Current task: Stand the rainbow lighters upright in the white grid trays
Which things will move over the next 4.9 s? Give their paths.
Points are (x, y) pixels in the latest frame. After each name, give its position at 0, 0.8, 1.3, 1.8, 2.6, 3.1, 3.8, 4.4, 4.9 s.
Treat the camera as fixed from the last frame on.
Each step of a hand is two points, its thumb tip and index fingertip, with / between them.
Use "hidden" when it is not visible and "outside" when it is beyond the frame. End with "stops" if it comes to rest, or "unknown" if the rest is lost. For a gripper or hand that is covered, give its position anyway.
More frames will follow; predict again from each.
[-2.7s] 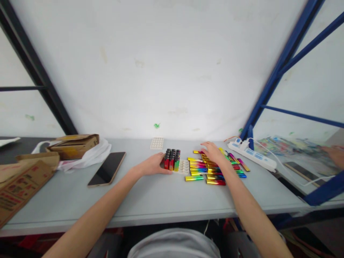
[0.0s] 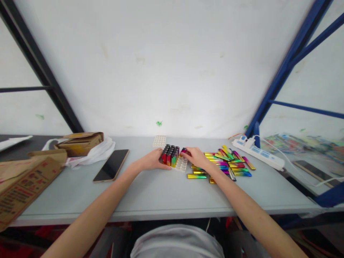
bronze and gold lighter: hidden hidden (202, 153) (193, 143) (194, 146) (197, 145) (193, 146) (190, 150) (181, 157)
right hand: (180, 153)/(184, 157) (179, 157)/(182, 159) (197, 157)/(197, 157) (192, 143)/(192, 144) (191, 141)/(191, 144) (190, 142)/(198, 151) (187, 146)/(192, 152) (184, 151)/(187, 156) (182, 154)/(188, 160)

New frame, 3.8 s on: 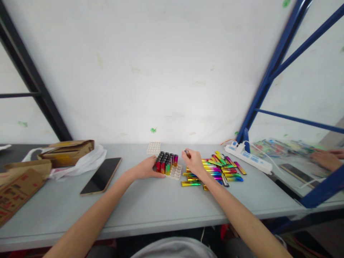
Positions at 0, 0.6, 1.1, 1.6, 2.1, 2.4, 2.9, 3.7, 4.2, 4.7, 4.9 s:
bronze and gold lighter: (188, 153) (185, 157) (175, 164) stops
red and gold lighter: hidden hidden hidden hidden (193, 167) (192, 161) (190, 149) (187, 147) (191, 151) stops
right hand: (182, 152)/(186, 159) (178, 158)/(181, 162) (176, 161)/(182, 167) (179, 162)/(184, 166) (192, 169)/(192, 170) (191, 162)/(191, 161) (188, 151)/(191, 147) (186, 148)/(183, 148) (184, 150)/(190, 158) stops

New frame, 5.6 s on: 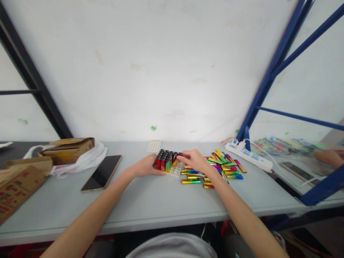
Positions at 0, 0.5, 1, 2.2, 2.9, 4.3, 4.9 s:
red and gold lighter: (180, 158) (175, 163) (174, 162) (174, 162) (174, 162) hidden hidden
magenta and gold lighter: hidden hidden (195, 158) (190, 146) (193, 149) (176, 164) (173, 165)
right hand: (177, 158)/(183, 164) (174, 163)/(176, 167) (187, 159)/(189, 161) (192, 141)/(192, 145) (187, 147)/(191, 155) (175, 163)/(177, 166) (191, 169)/(190, 167)

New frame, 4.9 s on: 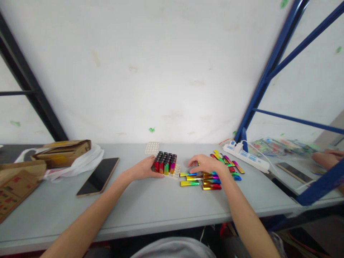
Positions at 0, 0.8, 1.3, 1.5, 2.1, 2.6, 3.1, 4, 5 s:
blue and gold lighter: (189, 174) (179, 162) (186, 153) (188, 150) (187, 153) (184, 155) (174, 166) (170, 171) (170, 171)
bronze and gold lighter: (194, 178) (194, 178) (194, 178) (194, 178) (194, 178) (194, 178) (194, 178) (194, 178) (185, 154)
right hand: (189, 171)/(189, 169) (180, 159)/(180, 159) (183, 148)/(181, 151) (183, 147)/(184, 155) (180, 151)/(186, 160) (180, 156)/(183, 162) (175, 164)/(181, 170) (198, 180)/(196, 176) (185, 147)/(183, 152)

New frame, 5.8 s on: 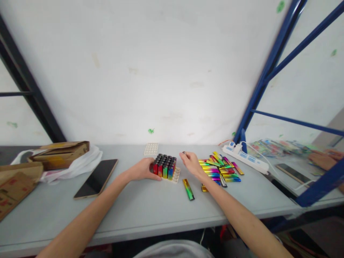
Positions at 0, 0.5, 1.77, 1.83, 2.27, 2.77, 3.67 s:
bronze and gold lighter: (185, 155) (183, 163) (179, 165) stops
green and gold lighter: (188, 189) (188, 189) (187, 179) (186, 171) (187, 153) (188, 153) (190, 152)
right hand: (180, 153)/(185, 162) (178, 157)/(183, 163) (185, 180)/(188, 178) (185, 172)/(186, 170) (184, 150)/(188, 154) unknown

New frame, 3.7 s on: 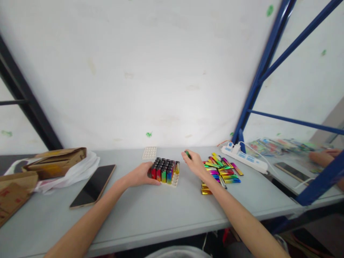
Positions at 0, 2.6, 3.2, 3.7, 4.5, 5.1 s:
green and gold lighter: (188, 155) (178, 167) (178, 167) (178, 167) hidden hidden
green and gold lighter: hidden (187, 153) (185, 160) (188, 157) (180, 171) (178, 170)
right hand: (183, 153)/(186, 161) (187, 147)/(186, 157) (184, 153)/(187, 164) (186, 151)/(182, 157) (178, 170)/(184, 174) (204, 163)/(201, 163)

